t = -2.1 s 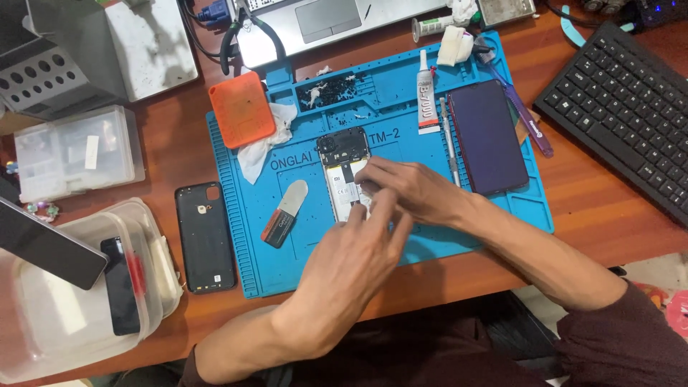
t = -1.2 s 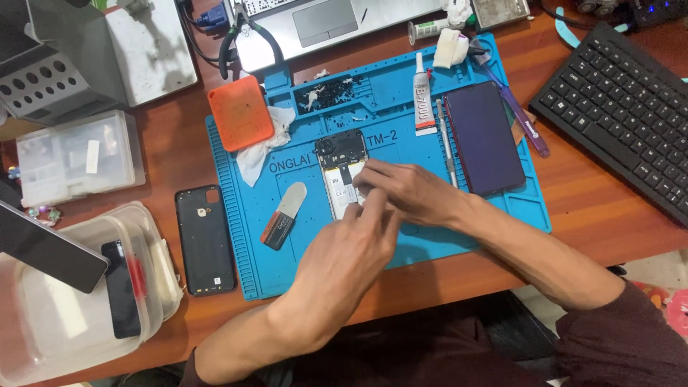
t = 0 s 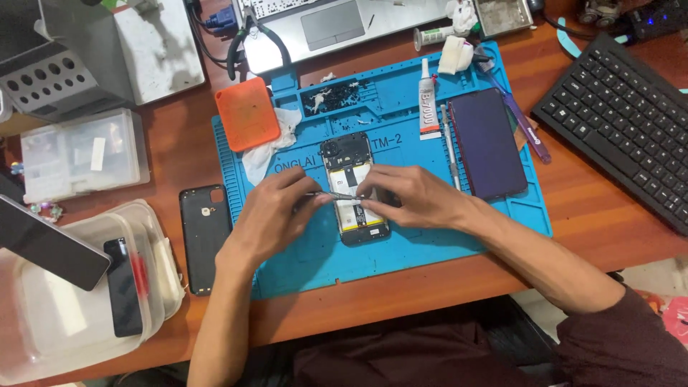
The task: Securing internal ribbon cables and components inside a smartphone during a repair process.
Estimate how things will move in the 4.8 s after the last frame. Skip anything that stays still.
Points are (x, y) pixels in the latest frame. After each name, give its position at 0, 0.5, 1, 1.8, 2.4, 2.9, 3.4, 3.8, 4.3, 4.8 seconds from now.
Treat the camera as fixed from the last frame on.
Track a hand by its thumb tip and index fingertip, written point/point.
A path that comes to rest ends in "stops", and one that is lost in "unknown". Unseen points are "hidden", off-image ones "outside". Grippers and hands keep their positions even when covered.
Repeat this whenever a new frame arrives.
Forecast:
left hand: (328, 195)/(318, 200) (331, 199)/(321, 200) (323, 193)/(314, 193) (314, 189)/(304, 194) (323, 194)/(312, 195) (308, 234)/(323, 229) (336, 246)/(343, 248) (338, 244)/(345, 246) (345, 247)/(364, 241) (342, 254)/(361, 238)
right hand: (364, 204)/(363, 200) (364, 201)/(362, 201) (370, 187)/(364, 186) (370, 185)/(367, 184) (369, 184)/(365, 183) (362, 221)/(352, 212) (367, 232)/(358, 219) (367, 231)/(359, 218) (376, 219)/(364, 218) (366, 228)/(361, 217)

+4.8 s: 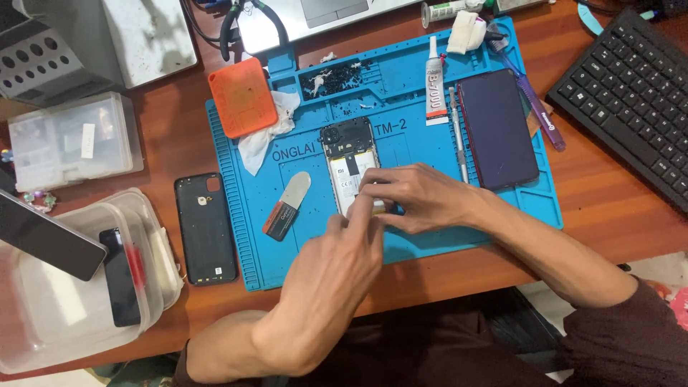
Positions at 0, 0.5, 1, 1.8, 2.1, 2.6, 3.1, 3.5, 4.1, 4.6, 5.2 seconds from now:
left hand: (342, 245)/(362, 228) (342, 252)/(363, 233) (337, 250)/(365, 234) (342, 243)/(358, 234) (343, 243)/(360, 231) (347, 240)/(360, 232) (340, 241)/(352, 238) (336, 225)/(334, 230) (342, 218)/(331, 222) (339, 219)/(334, 218) (338, 207)/(317, 214)
right hand: (368, 218)/(362, 206) (370, 214)/(359, 203) (380, 206)/(363, 204) (370, 215)/(360, 205) (372, 208)/(363, 210) (374, 208)/(363, 209) (369, 220)/(363, 207) (368, 230)/(361, 223) (364, 222)/(358, 212) (362, 222)/(357, 214) (361, 206)/(360, 202)

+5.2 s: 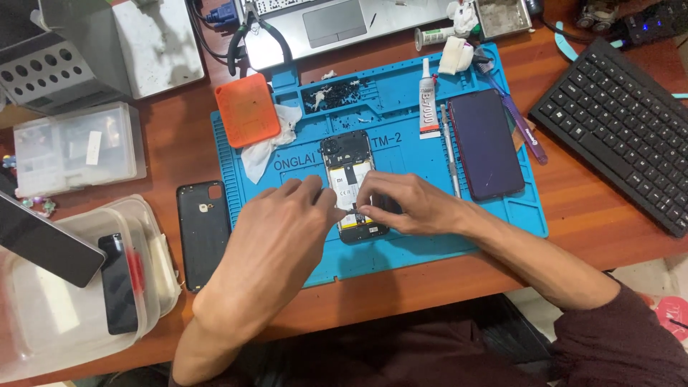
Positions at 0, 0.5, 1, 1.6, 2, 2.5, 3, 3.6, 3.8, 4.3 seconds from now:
left hand: (339, 212)/(319, 219) (337, 210)/(316, 211) (338, 210)/(316, 210) (340, 211)/(318, 216) (337, 211)/(322, 217) (320, 215)/(326, 219) (316, 221)/(328, 224) (331, 245)/(347, 241) (336, 250)/(366, 212) (355, 233)/(363, 236)
right hand: (360, 212)/(359, 209) (362, 210)/(361, 207) (362, 213)/(358, 207) (361, 218)/(361, 209) (361, 219)/(362, 210) (360, 221)/(362, 211) (360, 224)/(361, 212) (371, 199)/(364, 201) stops

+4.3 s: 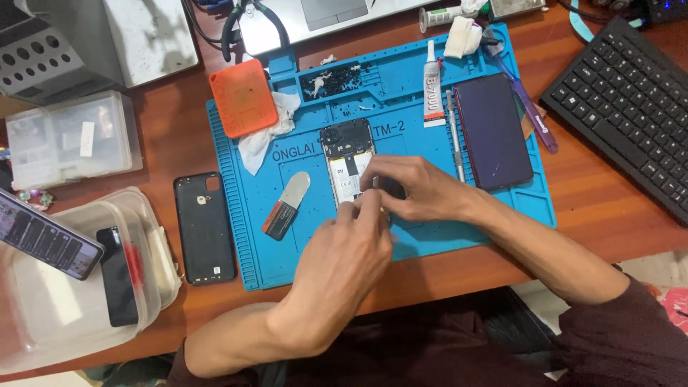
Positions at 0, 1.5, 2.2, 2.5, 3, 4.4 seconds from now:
left hand: (356, 226)/(364, 229) (360, 237)/(375, 224) (367, 238)/(374, 236) (345, 245)/(363, 256) (365, 235)/(375, 215) (338, 239)/(355, 248)

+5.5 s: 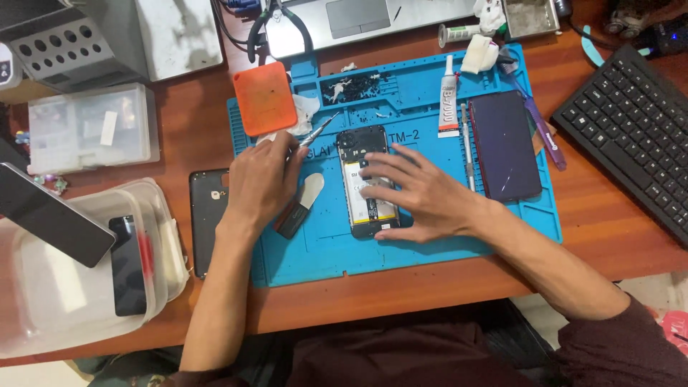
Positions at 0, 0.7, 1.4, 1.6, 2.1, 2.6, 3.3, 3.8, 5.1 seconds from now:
black phone back cover: (211, 220) (211, 220) (211, 220) (219, 231) (238, 196) (372, 194) (384, 170) (374, 183) (373, 183)
left hand: (306, 150)/(293, 149) (307, 158)/(290, 163) (217, 189)/(179, 160) (194, 195)/(184, 169) (201, 137)/(206, 137) (336, 176)/(346, 139) (358, 179)/(352, 148) (352, 177)/(352, 152) (354, 166)/(352, 131)
right hand: (375, 240)/(359, 195) (379, 218)/(373, 184) (378, 212)/(366, 183) (377, 212)/(365, 182) (377, 211)/(365, 182) (384, 180)/(369, 169) (391, 166)/(426, 199) (386, 177)/(406, 175) (384, 171)/(382, 131)

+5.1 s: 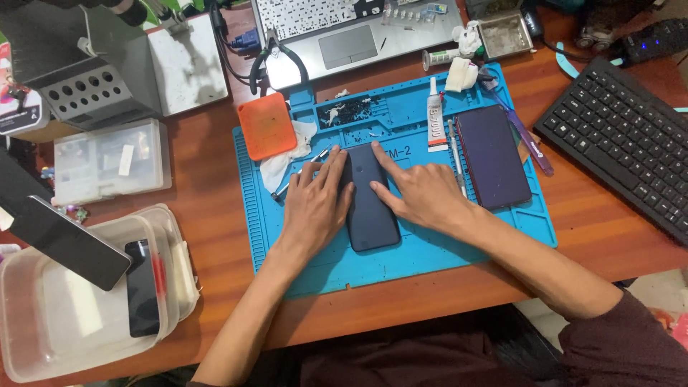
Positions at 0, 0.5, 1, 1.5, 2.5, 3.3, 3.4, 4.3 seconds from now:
smartphone under repair: (369, 198) (371, 209) (372, 224) (370, 223) (362, 208) (364, 220) (364, 221) (361, 208)
black phone back cover: (369, 197) (371, 209) (372, 224) (370, 223) (364, 207) hidden hidden hidden
left hand: (350, 182)/(346, 150) (354, 185)/(344, 148) (357, 195)/(345, 161) (347, 188)/(343, 166) (338, 171)/(343, 168) (335, 176)/(349, 170) (334, 177)/(347, 174) (328, 177)/(341, 178)
right hand: (378, 185)/(375, 148) (376, 208)/(386, 165) (373, 216)/(381, 170) (364, 282)/(360, 188) (365, 253)/(361, 166) (372, 222)/(353, 224) (372, 224)/(355, 226) (376, 198)/(375, 217)

